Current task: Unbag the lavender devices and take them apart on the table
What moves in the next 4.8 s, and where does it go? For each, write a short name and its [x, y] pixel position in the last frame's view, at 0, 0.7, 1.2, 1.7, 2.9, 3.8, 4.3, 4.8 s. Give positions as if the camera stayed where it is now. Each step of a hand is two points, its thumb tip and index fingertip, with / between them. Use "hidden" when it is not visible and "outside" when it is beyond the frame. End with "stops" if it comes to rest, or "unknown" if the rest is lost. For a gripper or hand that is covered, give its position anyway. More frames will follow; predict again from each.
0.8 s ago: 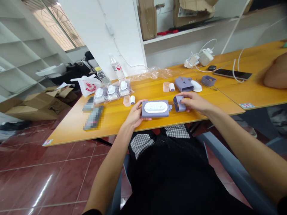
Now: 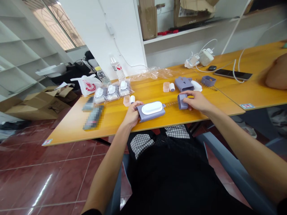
lavender device body: [152, 113] [148, 108] [149, 106] [146, 105] stops
white oval brush: [152, 108] [148, 103] [148, 101] [146, 100] stops
lavender end cap: [183, 102] [184, 97] [180, 96] [180, 96] [180, 96] [189, 104] [188, 103] [186, 109]
metal coil spring: [171, 104] [171, 96] [168, 96] [168, 96] [168, 96] [180, 98] [172, 98] [167, 109]
small flat lavender plate: [164, 106] [161, 94] [158, 96] [158, 96] [158, 96] [171, 93] [161, 94] [154, 110]
left hand: [146, 108]/[143, 106] [150, 116]/[145, 101] [148, 114]/[142, 97] [139, 116]/[139, 108] [137, 115]/[138, 108] [133, 113]/[134, 107] [159, 107]/[156, 95] [158, 117]/[159, 105]
right hand: [181, 101]/[178, 96] [180, 101]/[182, 90] [182, 101]/[182, 91] [184, 106]/[184, 98] [184, 106]/[184, 97] [180, 106]/[182, 96] [180, 107]/[178, 100] [179, 116]/[177, 110]

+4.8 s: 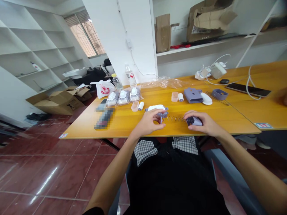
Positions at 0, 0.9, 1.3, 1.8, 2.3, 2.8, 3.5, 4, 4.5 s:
lavender end cap: [194, 121] [190, 123] [195, 116] [169, 102] [155, 98] stops
metal coil spring: [174, 119] [177, 124] [176, 122] [177, 124] [176, 125] [175, 124] [173, 124] stops
small flat lavender plate: [161, 118] [163, 125] [158, 123] [158, 124] [158, 124] [158, 122] [164, 122] stops
left hand: [164, 125]/[166, 114] [172, 125]/[172, 124] [168, 124]/[167, 122] [168, 125]/[168, 123] [169, 125]/[168, 124] [169, 126]/[166, 119] [170, 133]/[169, 116] [168, 131]/[166, 118] [169, 131]/[167, 116]
right hand: [186, 127]/[184, 121] [184, 132]/[182, 118] [189, 122]/[189, 109] [167, 108]/[169, 105] [156, 102]/[156, 101] [168, 126]/[167, 124] [167, 126]/[165, 124] [171, 125]/[168, 122] [172, 124]/[170, 122]

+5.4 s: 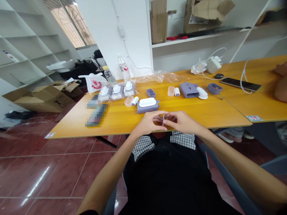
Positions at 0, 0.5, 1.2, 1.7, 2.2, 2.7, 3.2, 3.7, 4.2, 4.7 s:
metal coil spring: [171, 120] [171, 119] [176, 117] [175, 115] [171, 118] [172, 118] [183, 113] [176, 114] [167, 102] [143, 90]
small flat lavender plate: [163, 120] [163, 119] [161, 117] [162, 116] [162, 117] [161, 116] [157, 112] [159, 115] [137, 91] [138, 93]
left hand: [168, 132]/[169, 115] [167, 132]/[167, 115] [166, 128]/[164, 114] [169, 126]/[164, 111] [167, 128]/[166, 111] [167, 128]/[165, 113] [163, 120]/[160, 109] [165, 126]/[162, 110] [142, 98]/[140, 85] [140, 97]/[140, 90]
right hand: [162, 122]/[163, 124] [165, 123]/[165, 125] [166, 120]/[167, 123] [164, 121]/[164, 118] [164, 120]/[164, 121] [165, 121]/[165, 120] [173, 114]/[170, 117] [169, 119]/[170, 116] [157, 92]/[165, 88] [139, 87]/[142, 84]

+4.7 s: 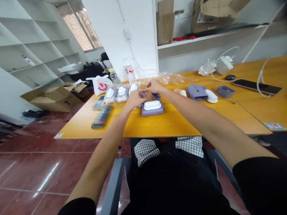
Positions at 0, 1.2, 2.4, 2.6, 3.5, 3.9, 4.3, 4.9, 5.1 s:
lavender device body: [152, 110] [152, 110] [152, 110] [152, 110] [152, 110] [152, 110] [152, 110] [165, 118] [167, 120]
white oval brush: [152, 105] [152, 105] [152, 105] [152, 105] [152, 105] [152, 105] [152, 105] [166, 112] [170, 113]
metal coil spring: [148, 93] [160, 97] stops
small flat lavender plate: [143, 95] hidden hidden hidden hidden [151, 100] stops
left hand: [146, 100]/[145, 92] [144, 119]/[147, 115] [145, 121]/[143, 113] [145, 121]/[143, 112] [145, 121]/[143, 110] [144, 121]/[145, 112] [145, 120]/[146, 114] [157, 123]/[156, 107] [157, 119]/[158, 112]
right hand: [144, 89]/[147, 86] [179, 118]/[173, 113] [176, 120]/[175, 109] [175, 120]/[175, 109] [176, 120]/[176, 110] [176, 120]/[176, 110] [176, 120]/[175, 110] [177, 122]/[174, 107] [178, 124]/[172, 111]

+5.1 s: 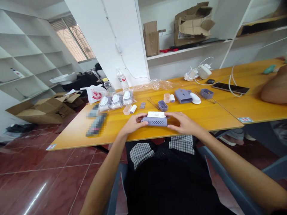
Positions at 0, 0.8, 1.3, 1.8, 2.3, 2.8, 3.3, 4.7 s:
lavender device body: [155, 121] [155, 117] [159, 120] [160, 124] [159, 125] [158, 124] [159, 125] [160, 127]
white oval brush: [156, 115] [156, 111] [160, 114] [161, 118] [159, 121] [162, 118] [157, 121] [161, 122]
left hand: [149, 122]/[150, 115] [143, 112]/[142, 121] [150, 119]/[150, 115] [158, 130]/[156, 116] [161, 132]/[160, 118] [159, 131]/[157, 115] [161, 132]/[158, 117] [160, 133]/[158, 119]
right hand: [168, 126]/[162, 114] [165, 119]/[161, 116] [169, 118]/[165, 117] [163, 120]/[160, 117] [164, 121]/[165, 123] [166, 119]/[166, 120] [161, 121]/[160, 122] [166, 123]/[165, 124]

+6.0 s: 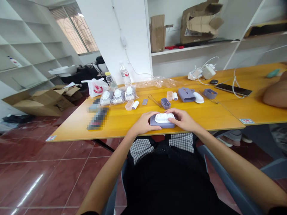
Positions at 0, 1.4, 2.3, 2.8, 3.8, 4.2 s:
right hand: [167, 119]/[165, 115] [172, 118]/[172, 115] [170, 119]/[169, 112] [170, 120]/[168, 112] [165, 118]/[166, 120] [170, 116]/[168, 115]

